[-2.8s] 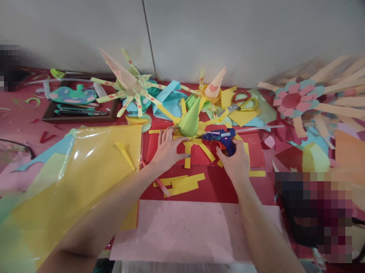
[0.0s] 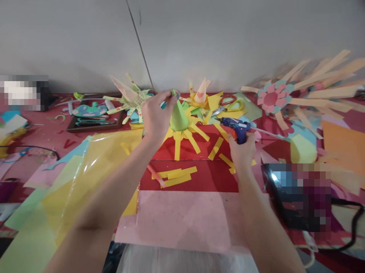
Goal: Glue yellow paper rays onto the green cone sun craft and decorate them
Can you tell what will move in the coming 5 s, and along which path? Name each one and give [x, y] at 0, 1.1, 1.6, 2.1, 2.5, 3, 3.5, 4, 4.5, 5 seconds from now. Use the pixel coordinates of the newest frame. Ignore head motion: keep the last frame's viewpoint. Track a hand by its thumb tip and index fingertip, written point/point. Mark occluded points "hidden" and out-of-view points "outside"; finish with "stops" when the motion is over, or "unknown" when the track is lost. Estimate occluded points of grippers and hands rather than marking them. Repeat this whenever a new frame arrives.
blue hot glue gun: [237, 127] [237, 127] [235, 127] [212, 133] [208, 135] stops
green cone sun craft with yellow rays: [179, 121] [184, 122] [184, 126] stops
left hand: [176, 98]/[178, 97] [181, 102]/[185, 101] [175, 124]/[175, 121] [181, 145]/[181, 139] [183, 147]/[182, 140] [182, 148]/[183, 146] stops
right hand: [228, 135]/[239, 135] [228, 136]/[239, 135] [225, 137]/[238, 133] [207, 142]/[217, 136] [204, 143]/[213, 138] [207, 144]/[216, 139] [208, 145]/[215, 140] [208, 146]/[215, 141] [209, 147]/[215, 141] [207, 145]/[215, 141]

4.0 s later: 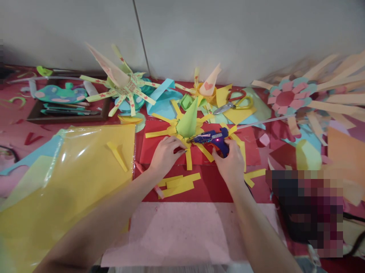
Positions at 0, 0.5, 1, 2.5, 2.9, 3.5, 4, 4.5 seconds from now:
blue hot glue gun: [216, 138] [216, 138] [216, 138] [222, 134] stops
left hand: [183, 150]/[186, 150] [184, 150]/[185, 150] [184, 150]/[185, 149] [186, 150]/[184, 146] [187, 151]/[186, 144] [188, 153]/[186, 144] [187, 152]/[185, 142] [187, 152]/[186, 141]

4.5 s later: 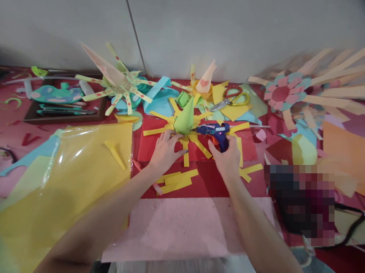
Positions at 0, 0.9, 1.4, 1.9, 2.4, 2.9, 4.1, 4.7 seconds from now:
blue hot glue gun: [217, 132] [217, 132] [216, 131] [216, 132] [229, 128] [263, 127] [263, 125] [226, 127]
green cone sun craft with yellow rays: [184, 122] [184, 121] [185, 121] [184, 122] [184, 122] [187, 124] [192, 125] [191, 123]
left hand: [184, 149]/[183, 138] [184, 149]/[184, 137] [183, 149]/[183, 138] [184, 149]/[184, 137] [184, 148]/[184, 136] [178, 123]/[179, 117] [205, 93]/[204, 99] [183, 126]/[184, 122]
right hand: [209, 142]/[221, 139] [209, 141]/[221, 138] [209, 141]/[221, 139] [209, 141]/[221, 138] [218, 139]/[232, 135] [249, 134]/[261, 133] [249, 133]/[257, 135] [217, 138]/[228, 134]

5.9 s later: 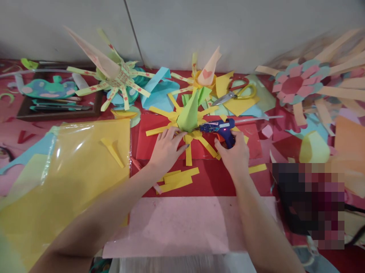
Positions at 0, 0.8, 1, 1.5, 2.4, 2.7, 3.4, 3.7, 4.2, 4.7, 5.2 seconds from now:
blue hot glue gun: [221, 129] [218, 131] [218, 128] [221, 128] [220, 129] [219, 129] [219, 131] [225, 127] [230, 126] stops
left hand: [186, 143]/[187, 135] [185, 144]/[186, 141] [185, 144]/[186, 140] [184, 145]/[187, 144] [185, 146]/[186, 145] [185, 145]/[186, 144] [185, 145]/[186, 144] [186, 145]/[186, 140] [186, 146]/[186, 139] [187, 145]/[187, 135] [193, 157]/[189, 136]
right hand: [215, 139]/[227, 135] [214, 142]/[223, 136] [211, 139]/[223, 133] [214, 139]/[225, 133] [216, 141]/[225, 135] [217, 141]/[225, 135] [217, 141]/[225, 136] [218, 140]/[231, 134] stops

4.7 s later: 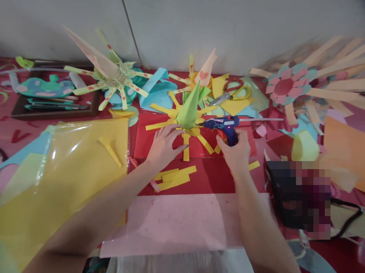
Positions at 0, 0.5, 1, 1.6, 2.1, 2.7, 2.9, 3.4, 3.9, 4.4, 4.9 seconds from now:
blue hot glue gun: [225, 125] [224, 125] [224, 125] [224, 125] [223, 125] [223, 125] [223, 125] [223, 125] [222, 125] [243, 120] [246, 122]
left hand: [184, 144]/[185, 134] [190, 156]/[186, 136] [189, 156]/[186, 138] [184, 146]/[184, 137] [183, 146]/[185, 135] [184, 146]/[186, 134] [184, 146]/[186, 139] [184, 146]/[187, 134] [184, 146]/[185, 136] [181, 138]/[182, 133] [196, 140]/[196, 146]
right hand: [217, 137]/[230, 134] [217, 136]/[229, 132] [216, 137]/[229, 132] [216, 137]/[229, 132] [216, 137]/[229, 132] [216, 137]/[229, 133] [216, 137]/[228, 133] [215, 137]/[228, 133] [215, 136]/[228, 132] [229, 132]/[242, 129] [232, 134]/[247, 129]

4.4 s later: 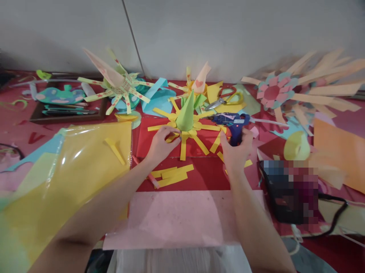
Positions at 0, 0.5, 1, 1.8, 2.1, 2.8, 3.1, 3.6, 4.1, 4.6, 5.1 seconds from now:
blue hot glue gun: [234, 122] [236, 123] [244, 121] [250, 122] [240, 122] [223, 124] [222, 126] [213, 130] stops
green cone sun craft with yellow rays: [185, 118] [185, 119] [189, 119] [194, 114] [188, 121] [184, 119] stops
left hand: [179, 138]/[180, 134] [192, 140]/[193, 146] [195, 99]/[196, 94] [199, 83]/[201, 84] [181, 105]/[182, 95] [182, 144]/[181, 135] [182, 144]/[183, 140] [182, 144]/[184, 142] stops
right hand: [222, 133]/[234, 130] [224, 134]/[237, 130] [232, 130]/[243, 130] [237, 130]/[249, 130] [228, 131]/[241, 129] [215, 135]/[226, 132] [215, 137]/[225, 132] [211, 140]/[218, 134] stops

